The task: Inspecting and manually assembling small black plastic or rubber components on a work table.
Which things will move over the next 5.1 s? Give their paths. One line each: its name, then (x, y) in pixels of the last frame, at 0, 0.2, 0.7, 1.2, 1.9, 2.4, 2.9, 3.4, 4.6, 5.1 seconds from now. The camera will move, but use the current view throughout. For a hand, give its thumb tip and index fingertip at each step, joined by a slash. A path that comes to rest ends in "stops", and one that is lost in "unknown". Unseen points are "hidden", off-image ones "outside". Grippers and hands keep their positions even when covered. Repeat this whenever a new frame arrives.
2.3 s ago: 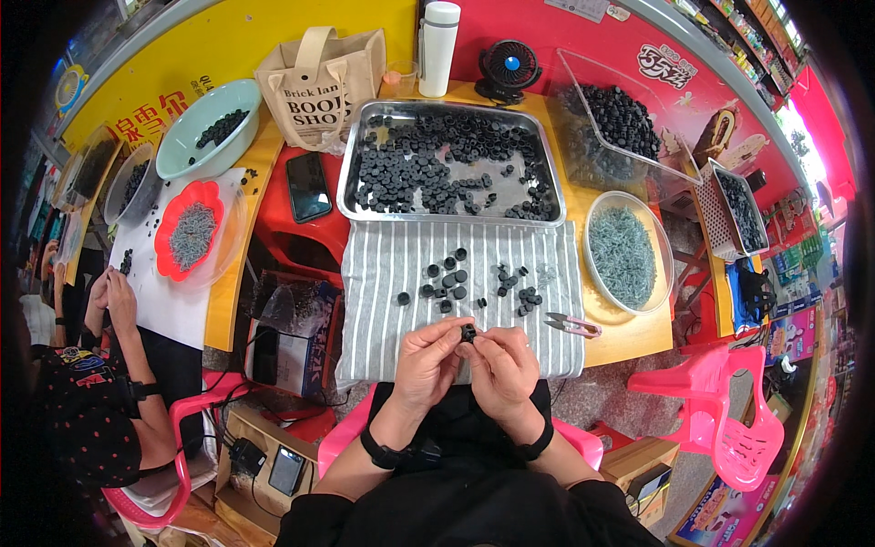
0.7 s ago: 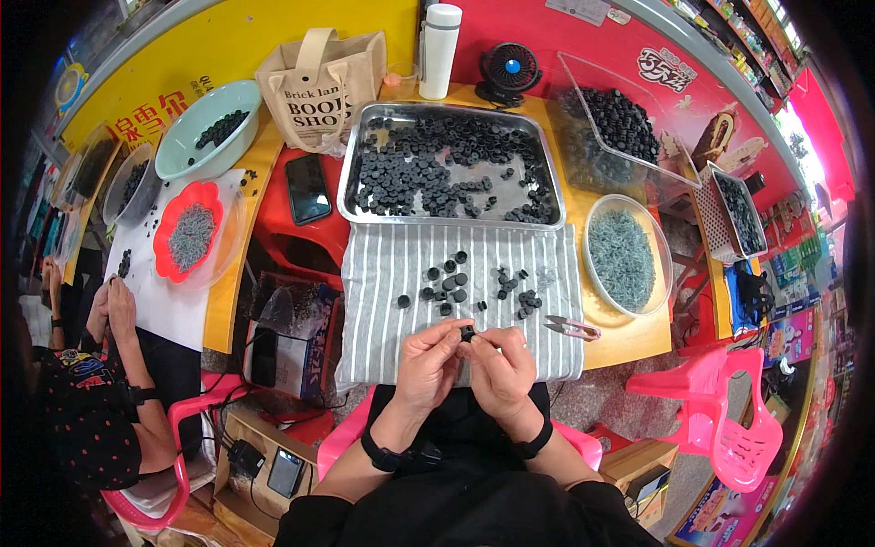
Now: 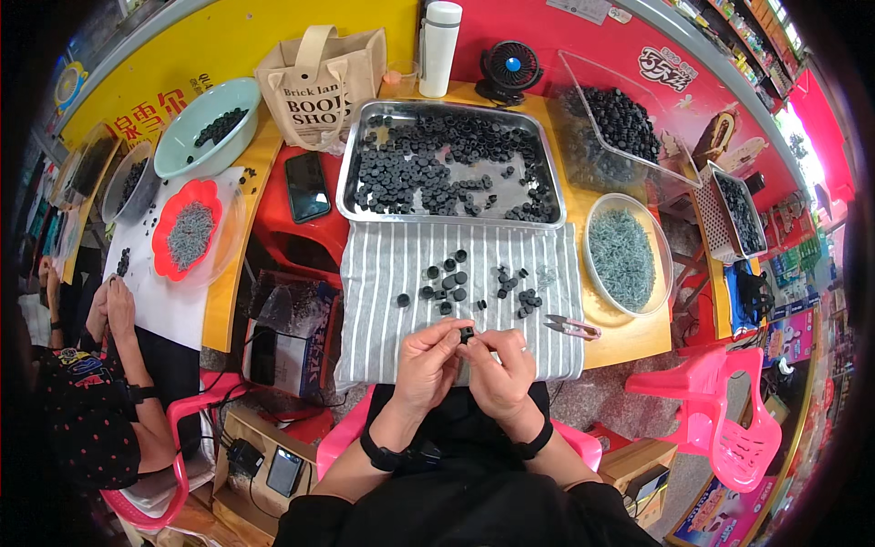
black round plastic cap: (461, 278) (461, 278) (461, 278) (461, 278) (461, 278) (461, 278) (461, 278) hidden (472, 338) (470, 340)
left hand: (453, 333)/(469, 324) (453, 335)/(471, 327) (464, 351)/(472, 329) (465, 342)/(474, 325) (469, 334)/(479, 309) (467, 339)/(481, 326) (467, 335)/(481, 322) (469, 346)/(475, 339) (476, 346)/(481, 331) (480, 348)/(484, 333)
right hand: (465, 350)/(472, 342) (466, 351)/(472, 342) (473, 344)/(478, 339) (474, 341)/(476, 339) (663, 142)/(670, 133) (505, 273)/(502, 266) (485, 304)/(482, 290) (523, 333)/(527, 321) (548, 307)/(547, 300) (540, 299)/(538, 292)

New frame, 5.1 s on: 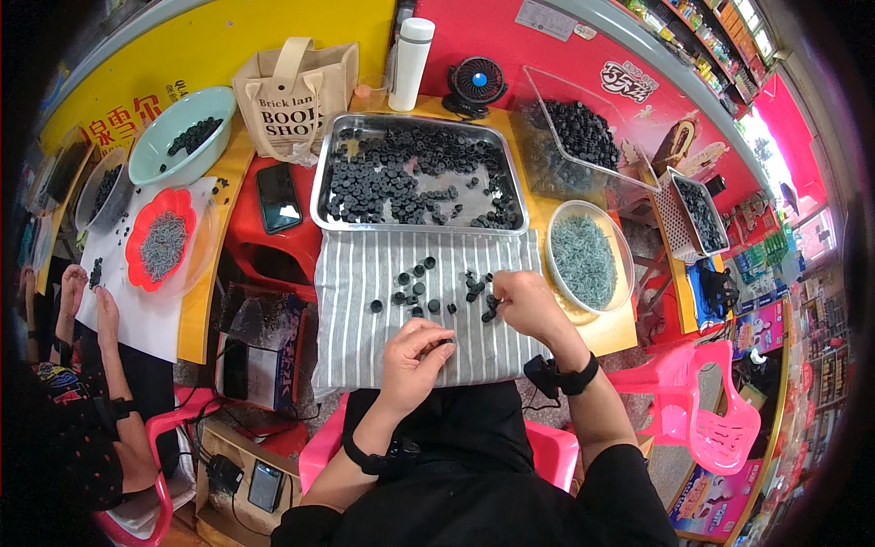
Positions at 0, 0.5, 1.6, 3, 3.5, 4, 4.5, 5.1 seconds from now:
small black plastic insert: hidden (499, 312) (492, 344) (457, 343) stops
right hand: (506, 303)/(503, 296) (499, 321)/(505, 309) (497, 347)/(497, 339) (460, 350)/(466, 342) (455, 353)/(467, 346) stops

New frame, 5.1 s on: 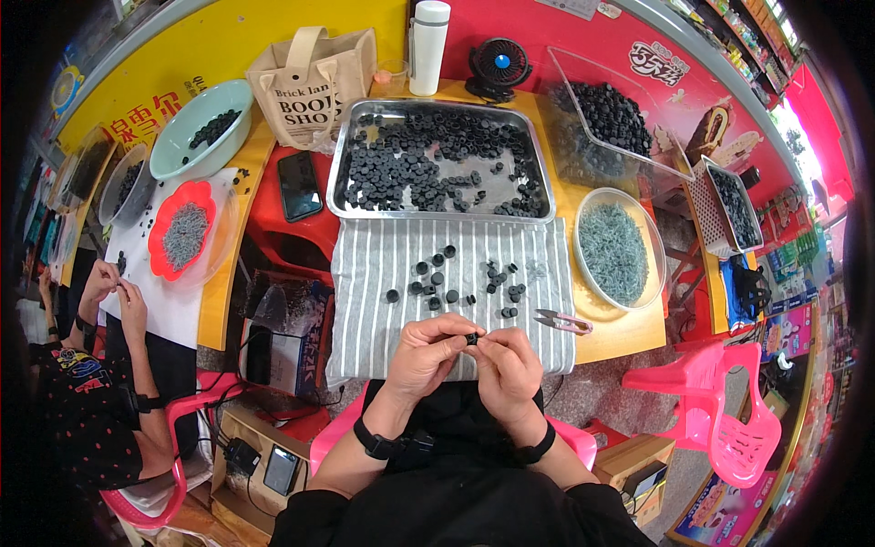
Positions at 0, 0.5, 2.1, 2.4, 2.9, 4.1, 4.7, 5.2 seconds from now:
black round plastic cap: (450, 252) (450, 252) (450, 252) (459, 259) (472, 334) stops
right hand: (471, 347)/(483, 343) (472, 343)/(482, 341) (492, 259)/(489, 248) (467, 269)/(464, 260) (489, 342)/(486, 323) (561, 311)/(562, 304) (562, 302)/(560, 301) (539, 326)/(539, 324)

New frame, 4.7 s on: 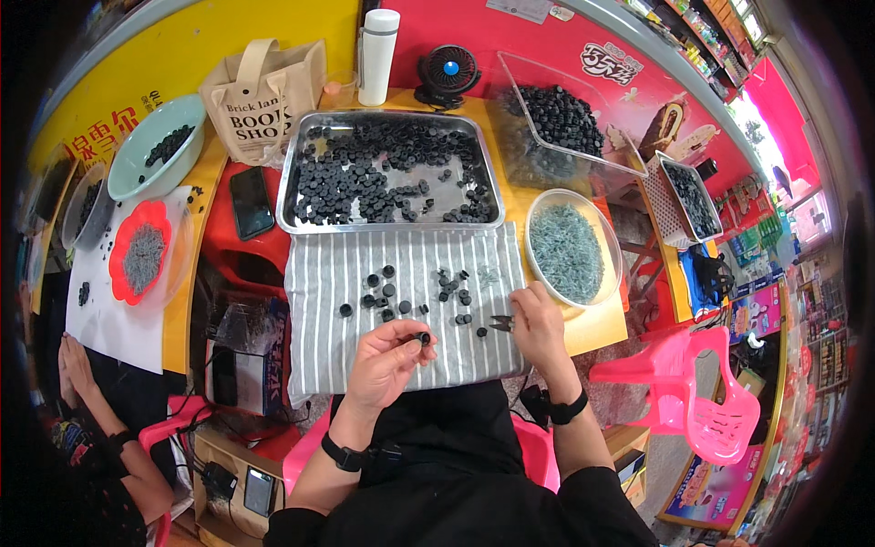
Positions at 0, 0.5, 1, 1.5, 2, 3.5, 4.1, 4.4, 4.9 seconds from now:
small black plastic insert: (481, 331) (481, 331) (481, 331) (481, 331) (481, 331) (474, 345) (440, 348) (431, 346) (429, 345)
right hand: (518, 305)/(516, 304) (496, 330)/(496, 328) (492, 334)/(489, 329) (497, 331)/(495, 329) (492, 336)/(489, 332) (477, 355)/(483, 342) (443, 356)/(446, 344) (440, 353)/(440, 342) (440, 352)/(436, 340)

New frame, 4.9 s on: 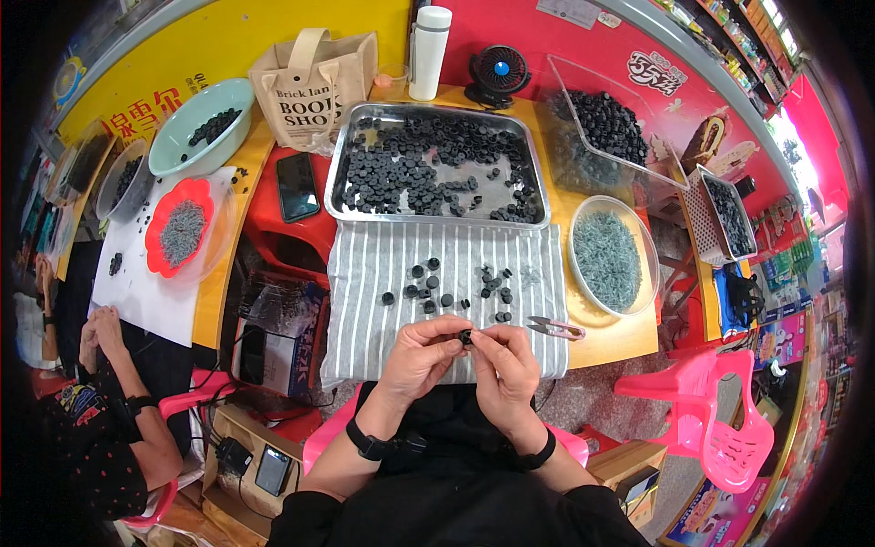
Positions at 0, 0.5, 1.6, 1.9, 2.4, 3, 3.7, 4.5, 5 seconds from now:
left hand: (456, 343)/(466, 326) (456, 344)/(467, 327) (458, 342)/(471, 330) (460, 345)/(474, 333) (470, 362)/(478, 333) (470, 349)/(480, 327) (472, 355)/(479, 319) (478, 354)/(490, 348) (470, 349)/(481, 341)
right hand: (477, 347)/(476, 334) (477, 348)/(486, 342) (477, 350)/(476, 349) (478, 353)/(479, 349) (470, 347)/(481, 347) (480, 339)/(483, 338) (539, 317)/(548, 305) (497, 301)/(489, 296) (508, 337)/(501, 332)

